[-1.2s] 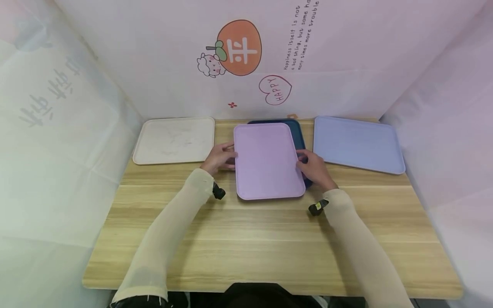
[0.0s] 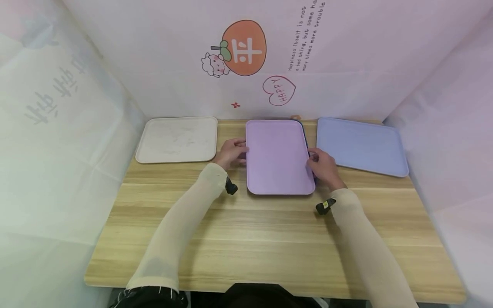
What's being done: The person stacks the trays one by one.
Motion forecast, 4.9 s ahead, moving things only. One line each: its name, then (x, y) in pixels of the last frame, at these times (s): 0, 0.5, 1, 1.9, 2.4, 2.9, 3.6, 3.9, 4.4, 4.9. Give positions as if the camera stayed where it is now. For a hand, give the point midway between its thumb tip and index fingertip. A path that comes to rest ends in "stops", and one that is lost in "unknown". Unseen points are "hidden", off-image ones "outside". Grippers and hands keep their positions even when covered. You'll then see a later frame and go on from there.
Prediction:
left hand: (253, 144) (256, 144) (256, 144) (255, 143) (255, 143) (254, 143) (255, 143) (254, 143) (253, 142) (264, 140)
right hand: (313, 155) (316, 154) (317, 153) (315, 152) (315, 151) (315, 151) (315, 151) (315, 151) (317, 150) (329, 148)

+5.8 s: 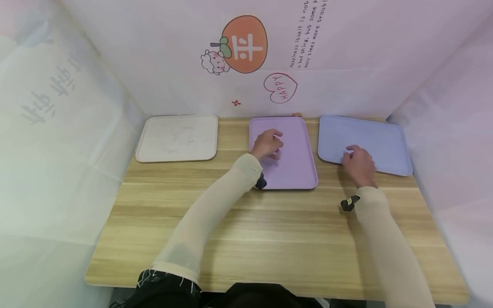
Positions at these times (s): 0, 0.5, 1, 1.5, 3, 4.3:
left hand: (286, 140) (295, 141) (301, 144) (305, 145) (317, 154) (326, 157)
right hand: (351, 149) (367, 151) (380, 153) (391, 156) (405, 165) (414, 169)

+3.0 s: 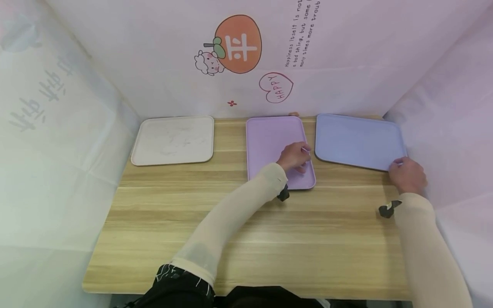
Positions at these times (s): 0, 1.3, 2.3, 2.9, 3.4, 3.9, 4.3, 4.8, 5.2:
left hand: (314, 154) (323, 156) (327, 158) (328, 156) (328, 154) (325, 150) (323, 151) (322, 150) (319, 148)
right hand: (403, 163) (412, 166) (416, 168) (415, 168) (413, 170) (413, 171) (415, 170) (411, 167) (410, 167)

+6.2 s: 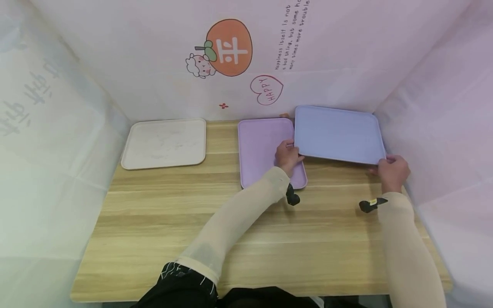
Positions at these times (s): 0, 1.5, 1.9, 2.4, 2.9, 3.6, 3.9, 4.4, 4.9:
light blue tray: (339, 134) (330, 152) (326, 153) (323, 148) (324, 145) (319, 147) (315, 149) (308, 149) (304, 147)
left hand: (301, 145) (284, 146) (279, 145) (280, 143) (292, 149) (298, 156) (291, 154) (280, 149) (276, 146)
right hand: (390, 158) (385, 148) (381, 148) (376, 148) (377, 148) (371, 153) (368, 158) (358, 155) (350, 150)

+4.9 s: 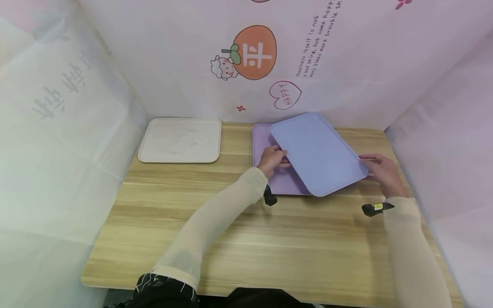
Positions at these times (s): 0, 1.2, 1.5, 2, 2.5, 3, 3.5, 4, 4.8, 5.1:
light blue tray: (318, 153) (310, 164) (307, 164) (300, 161) (293, 158) (288, 158) stops
left hand: (291, 150) (282, 154) (277, 149) (272, 147) (267, 144) (262, 143) stops
right hand: (364, 158) (343, 159) (340, 159) (332, 157) (327, 156) (320, 155) stops

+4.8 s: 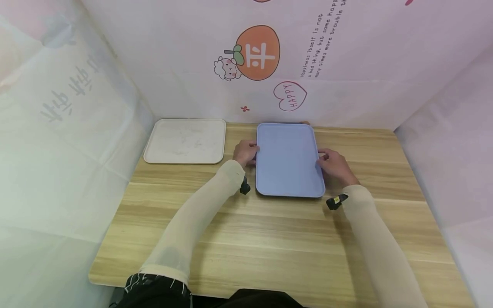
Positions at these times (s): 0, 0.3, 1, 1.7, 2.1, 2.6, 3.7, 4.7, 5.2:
left hand: (263, 144) (264, 145) (263, 144) (262, 144) (258, 141) (251, 140) (237, 139) (221, 143) (211, 146)
right hand: (323, 156) (323, 156) (323, 155) (322, 155) (322, 152) (309, 149) (282, 146) (256, 146) (251, 146)

